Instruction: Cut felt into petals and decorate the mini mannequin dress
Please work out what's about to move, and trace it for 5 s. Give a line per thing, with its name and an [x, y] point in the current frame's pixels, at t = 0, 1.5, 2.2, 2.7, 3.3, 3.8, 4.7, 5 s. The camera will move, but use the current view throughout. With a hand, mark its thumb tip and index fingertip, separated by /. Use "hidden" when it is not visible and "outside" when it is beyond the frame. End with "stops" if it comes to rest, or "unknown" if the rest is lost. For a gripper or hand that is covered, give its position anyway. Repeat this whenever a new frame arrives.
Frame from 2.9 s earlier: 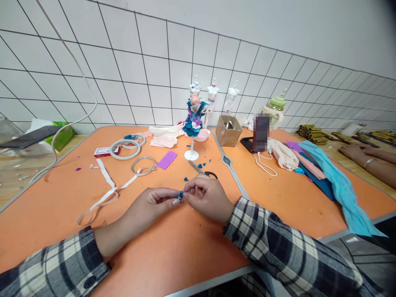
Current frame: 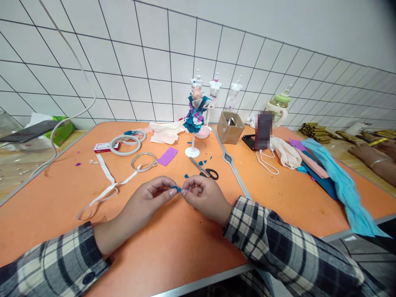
small teal felt petal: [178, 189] [180, 192] [182, 196] [178, 186] [177, 189] [177, 190] [177, 193] [179, 194]
left hand: [178, 191]/[176, 191] [179, 193]/[178, 196] [182, 195]/[182, 197] [184, 195]/[182, 195] [183, 195]/[179, 199] [180, 195]/[179, 199] [182, 196]/[181, 196] [182, 195]/[180, 196]

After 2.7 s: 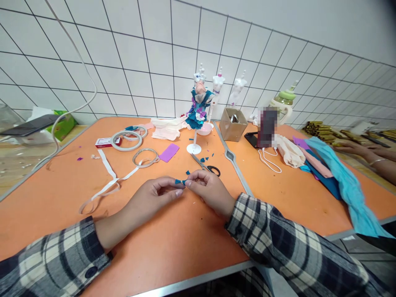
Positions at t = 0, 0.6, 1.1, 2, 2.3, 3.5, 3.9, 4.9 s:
small teal felt petal: [180, 182] [179, 185] [179, 185] [179, 189] [181, 190] [179, 188] [179, 190] [181, 191]
left hand: [185, 191]/[184, 191] [185, 191]/[181, 195] [182, 191]/[180, 195] [184, 192]/[182, 192] [184, 191]/[182, 192] [181, 186]/[178, 189] [179, 187]/[183, 182] [182, 186]/[184, 185]

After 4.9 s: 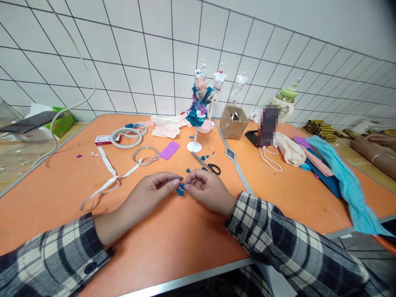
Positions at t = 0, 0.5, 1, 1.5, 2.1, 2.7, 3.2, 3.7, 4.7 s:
left hand: [182, 183]/[184, 183] [182, 188]/[183, 191] [180, 184]/[180, 188] [180, 185]/[182, 188] [181, 186]/[178, 190] [183, 186]/[181, 189] [184, 187]/[182, 188] [183, 188]/[181, 190] [182, 191]/[182, 192]

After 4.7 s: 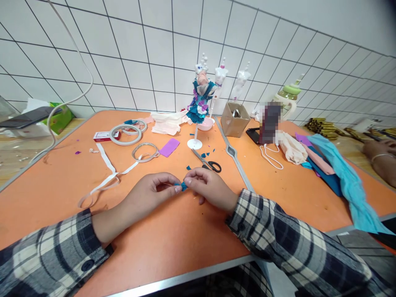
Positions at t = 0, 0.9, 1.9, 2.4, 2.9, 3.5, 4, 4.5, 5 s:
small teal felt petal: [183, 186] [182, 179] [183, 188] [187, 167] [197, 110] [196, 113] [197, 114] [196, 113] hidden
left hand: [183, 188]/[182, 189] [182, 184]/[184, 174] [182, 184]/[180, 189] [178, 166]/[178, 158] [198, 129]/[199, 130] [195, 134]/[198, 138] [195, 134]/[198, 139] [195, 134]/[197, 139] [193, 133]/[197, 136]
right hand: [186, 182]/[185, 182] [185, 182]/[189, 181] [184, 184]/[185, 185] [189, 168]/[192, 169] [200, 114]/[198, 116] [199, 114]/[199, 116] [200, 114]/[208, 120] [200, 114]/[202, 115] [210, 105]/[204, 107]

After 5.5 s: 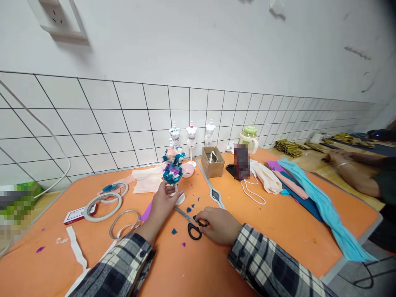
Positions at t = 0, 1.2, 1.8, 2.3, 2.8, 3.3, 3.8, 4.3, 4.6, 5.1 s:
small purple felt rectangle: [147, 213] [147, 213] [147, 213] [147, 213] [148, 209] [152, 229] [152, 233] [143, 243] [141, 246] [141, 246]
dark teal felt sheet: [308, 204] [308, 204] [308, 204] [308, 204] [308, 204] [308, 204] [308, 204] [297, 185] [291, 176] [283, 194]
left hand: [182, 191]/[177, 188] [172, 196]/[171, 188] [109, 247]/[112, 234] [131, 238]/[138, 227] [150, 224]/[151, 213] [146, 224]/[153, 222] [149, 239]/[156, 238] [146, 280]/[144, 290] [148, 275]/[145, 286] [154, 284]/[166, 265]
right hand: [201, 229]/[197, 223] [200, 236]/[194, 230] [205, 233]/[194, 226] [205, 232]/[197, 221] [204, 232]/[199, 224] [203, 232]/[198, 223] [203, 227]/[200, 217] unknown

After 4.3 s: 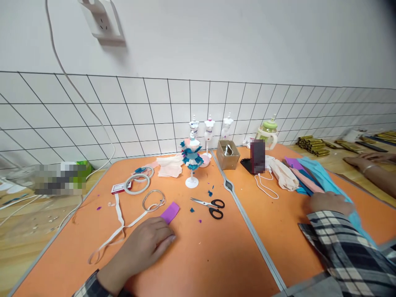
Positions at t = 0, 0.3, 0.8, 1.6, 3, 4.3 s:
small purple felt rectangle: [170, 213] [164, 219] stops
dark teal felt sheet: [315, 184] [310, 174] [297, 191] [151, 253] [167, 253] [152, 250]
left hand: [173, 238]/[171, 245] [174, 236]/[171, 243] [180, 241]/[187, 231] [162, 234]/[170, 226] [173, 237]/[180, 220] [163, 222]/[166, 214]

